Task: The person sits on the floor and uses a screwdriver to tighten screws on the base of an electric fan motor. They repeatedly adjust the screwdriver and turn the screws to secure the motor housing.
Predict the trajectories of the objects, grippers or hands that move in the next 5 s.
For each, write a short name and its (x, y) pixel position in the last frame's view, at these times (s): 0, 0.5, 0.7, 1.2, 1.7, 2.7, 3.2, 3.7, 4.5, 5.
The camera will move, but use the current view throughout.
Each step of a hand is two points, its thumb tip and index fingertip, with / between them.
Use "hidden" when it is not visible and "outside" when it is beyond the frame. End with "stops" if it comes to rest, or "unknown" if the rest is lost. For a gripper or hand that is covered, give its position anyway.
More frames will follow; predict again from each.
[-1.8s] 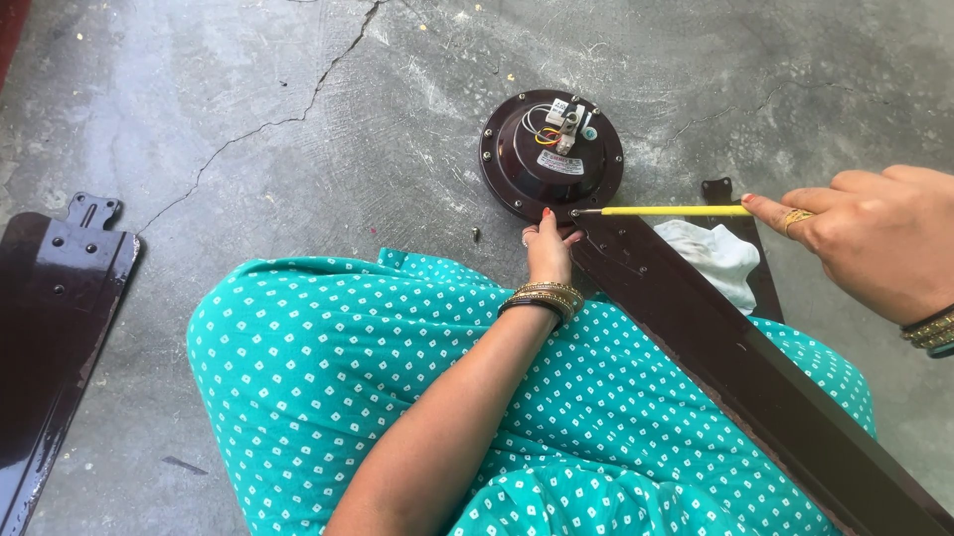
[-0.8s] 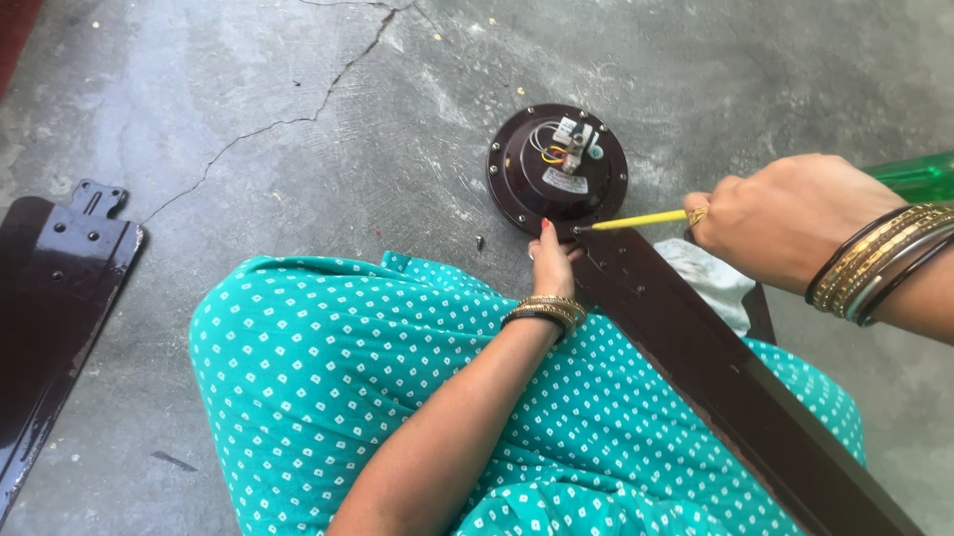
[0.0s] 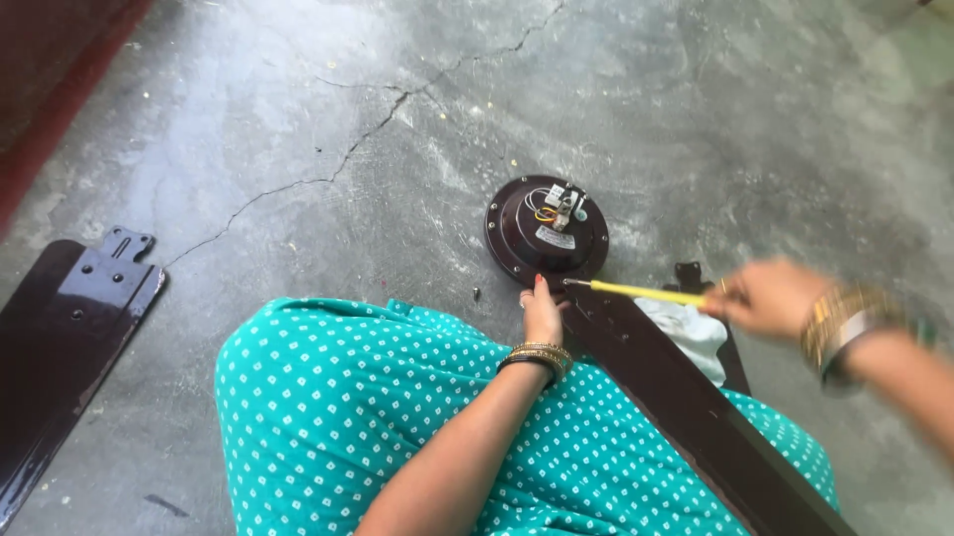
screwdriver with green handle and yellow shaft: (698, 301) (717, 320) (700, 300) (650, 287) (674, 312) (674, 312) (660, 294) (688, 284) (738, 289) (730, 258)
dark brown fan blade: (693, 412) (669, 398) (669, 398) (669, 398) (663, 346) (663, 353) stops
left hand: (537, 271)/(545, 279) (525, 280)/(513, 277) (521, 280)/(510, 277) (530, 269)/(504, 276) (532, 262)/(511, 273) (553, 272)/(501, 277) (572, 273)/(502, 274) (551, 259)/(511, 278) (527, 256)/(516, 271) (528, 254)/(514, 271)
right hand: (707, 306)/(710, 301) (732, 356)/(738, 342) (718, 326)/(716, 312) (631, 297)/(638, 287) (557, 274)/(569, 272) (640, 269)/(636, 273) (658, 302)/(662, 290) (690, 296)/(694, 287) (708, 291)/(687, 278) (697, 262)/(681, 264)

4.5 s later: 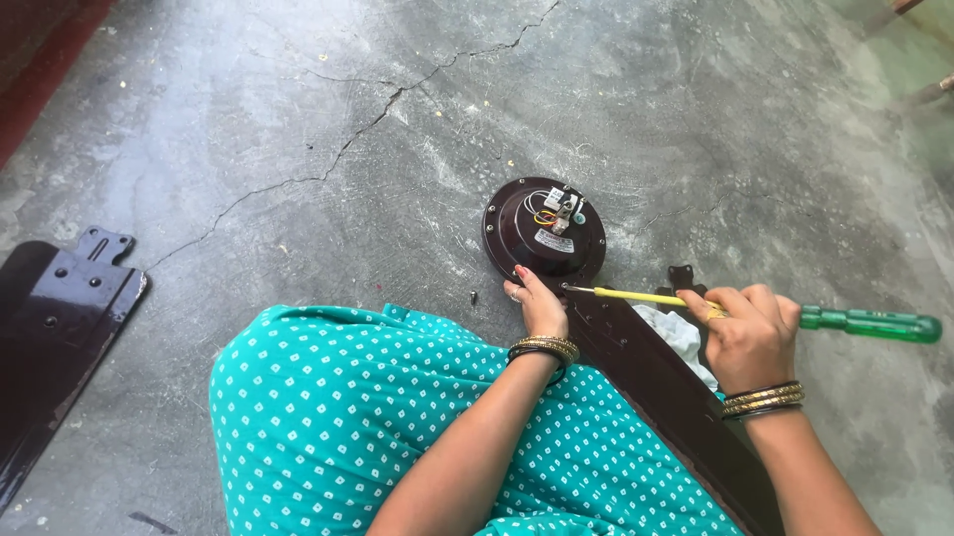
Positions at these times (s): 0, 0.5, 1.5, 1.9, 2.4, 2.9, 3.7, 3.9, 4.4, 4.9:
screwdriver with green handle and yellow shaft: (730, 308) (724, 279) (706, 259) (705, 260) (702, 253) (697, 251) (697, 266) (699, 263) (674, 257) (672, 319)
right hand: (700, 309)/(680, 296) (691, 280)/(675, 282) (674, 258)/(688, 270) (674, 258)/(700, 275) (674, 252)/(697, 267) (668, 250)/(702, 270) (651, 275)/(664, 269) (645, 272)/(656, 264) (648, 277)/(651, 271) (623, 304)/(651, 324)

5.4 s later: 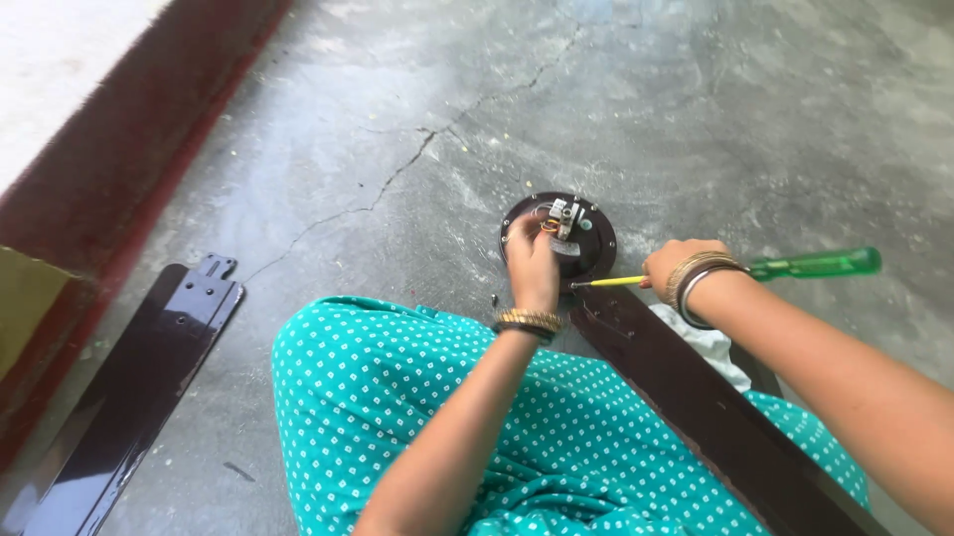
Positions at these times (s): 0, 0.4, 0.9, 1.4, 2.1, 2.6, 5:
screwdriver with green handle and yellow shaft: (715, 274) (662, 219) (641, 202) (642, 199) (644, 191) (639, 203) hidden
dark brown fan blade: (701, 409) (701, 409) (701, 409) (701, 409) (674, 377) (746, 386) (762, 408)
left hand: (548, 229)/(542, 218) (831, 118)/(806, 69) (775, 77)/(717, 167) (596, 55)/(625, 136) (683, 138)/(668, 154) (663, 144)/(656, 180) unknown
right hand: (645, 281)/(655, 280) (598, 263)/(597, 239) (582, 265)/(579, 261) (594, 283)/(576, 284) (616, 282)/(608, 270) (614, 283)/(606, 273) (621, 290)/(598, 260)

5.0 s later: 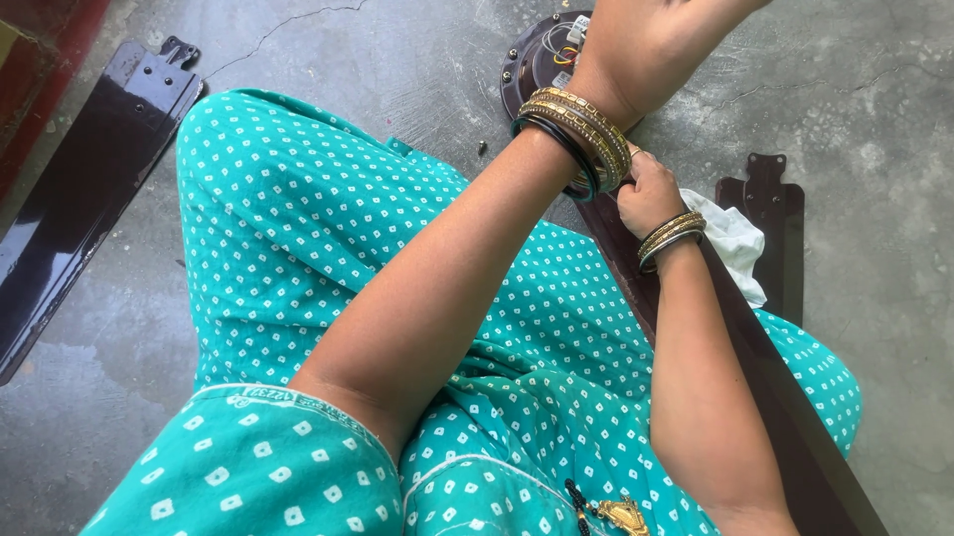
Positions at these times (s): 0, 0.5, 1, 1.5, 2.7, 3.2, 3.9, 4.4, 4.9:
screwdriver with green handle and yellow shaft: hidden outside outside hidden (615, 29) hidden hidden hidden hidden
dark brown fan blade: (738, 350) (666, 290) stops
right hand: (632, 182)/(615, 139) (665, 151)/(657, 113) outside outside outside outside outside outside outside

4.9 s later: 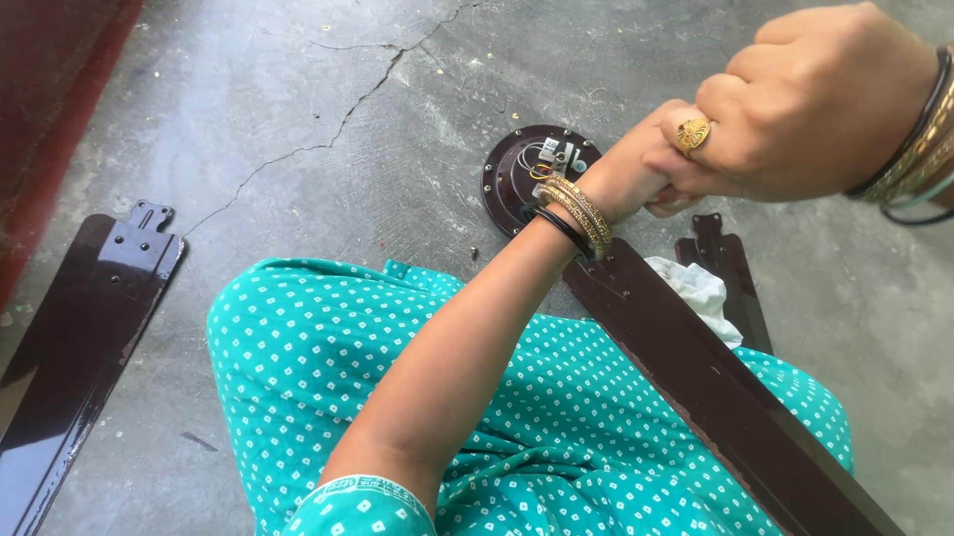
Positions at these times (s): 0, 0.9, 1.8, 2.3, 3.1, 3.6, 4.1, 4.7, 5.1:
screwdriver with green handle and yellow shaft: hidden (642, 204) (593, 224) (627, 216) (691, 201) (732, 201) (700, 165) (696, 169) (692, 168)
left hand: (714, 155)/(683, 180) (717, 157)/(661, 178) (624, 94)/(685, 163) (621, 134)/(639, 144) (666, 154)/(688, 136) (656, 213)/(694, 198) (640, 181)/(669, 170) stops
right hand: (676, 164)/(739, 124) (686, 95)/(735, 133) (635, 162)/(711, 137) (588, 182)/(601, 141) (792, 83)/(762, 121) (848, 133)/(832, 130) (775, 148)/(786, 121) (752, 143)/(774, 118) (750, 139)/(774, 119)

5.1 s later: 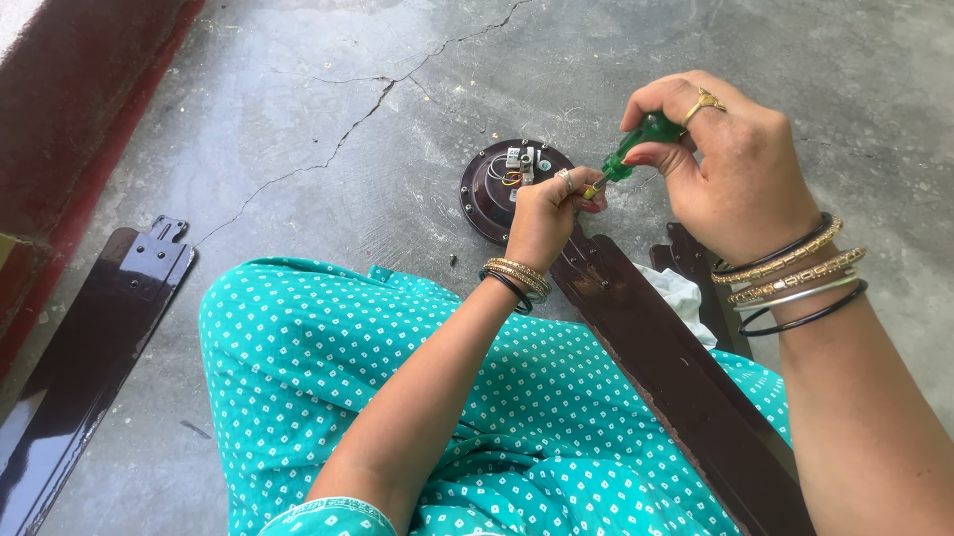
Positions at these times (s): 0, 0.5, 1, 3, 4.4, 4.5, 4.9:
screwdriver with green handle and yellow shaft: (610, 173) (612, 173) (606, 170) (786, 389) (614, 225) (620, 226) (625, 223)
round dark brown fan motor: (514, 194) (514, 194) (514, 194) (517, 219) (504, 215) stops
dark brown fan blade: (681, 384) (681, 384) (681, 384) (681, 384) (620, 337) stops
left hand: (582, 192)/(605, 177) (586, 193)/(606, 178) (580, 194)/(600, 180) (497, 249)/(497, 252) (521, 304)/(520, 294) (521, 304)/(520, 288) (523, 288)/(524, 285)
right hand: (628, 140)/(640, 120) (630, 143)/(642, 119) (612, 126)/(620, 112) (947, 443)/outside (750, 156)/(745, 210) (749, 161)/(757, 216) (713, 178)/(749, 224)

